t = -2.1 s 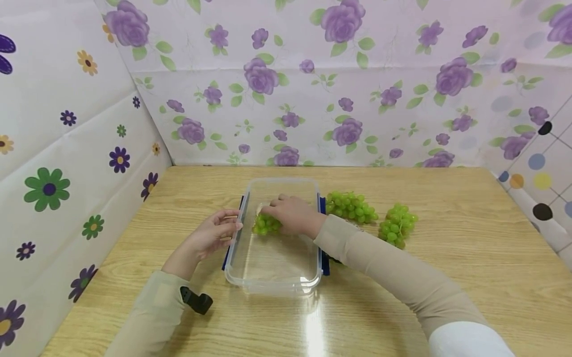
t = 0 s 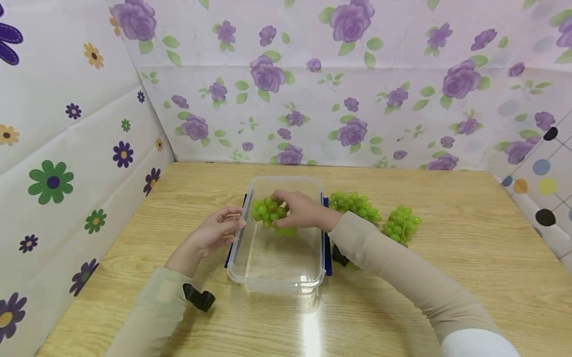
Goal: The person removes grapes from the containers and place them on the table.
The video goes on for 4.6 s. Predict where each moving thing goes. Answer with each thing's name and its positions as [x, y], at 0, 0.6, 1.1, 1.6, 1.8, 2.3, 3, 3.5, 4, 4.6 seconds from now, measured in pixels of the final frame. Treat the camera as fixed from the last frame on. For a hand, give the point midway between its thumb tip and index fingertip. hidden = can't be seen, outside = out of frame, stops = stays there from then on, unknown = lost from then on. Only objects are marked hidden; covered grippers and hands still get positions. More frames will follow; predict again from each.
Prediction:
bunch of green grapes: [273, 215] [275, 215] [275, 214] [277, 215] [279, 214] [284, 215] [303, 215] [326, 224] [344, 228] [374, 236]
right hand: [269, 213] [270, 212] [274, 208] [277, 211] [280, 209] [287, 210] [307, 208] [331, 213] [351, 216] [384, 223]

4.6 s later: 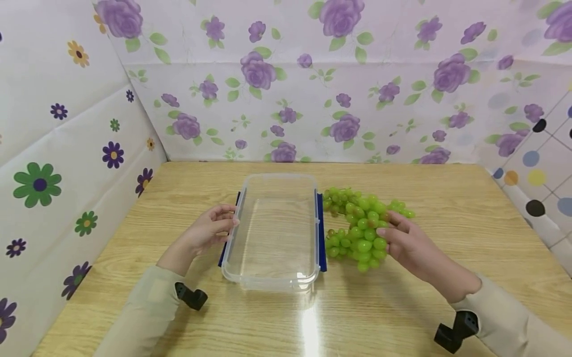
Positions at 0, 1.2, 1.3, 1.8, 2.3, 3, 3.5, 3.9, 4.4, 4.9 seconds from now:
bunch of green grapes: [367, 231] [412, 255] [415, 257] [421, 264] [420, 268] [419, 269] [422, 271] [419, 267] [420, 268] [422, 272]
right hand: [377, 218] [408, 241] [410, 245] [419, 252] [418, 253] [426, 254] [424, 263] [428, 262] [428, 262] [436, 264]

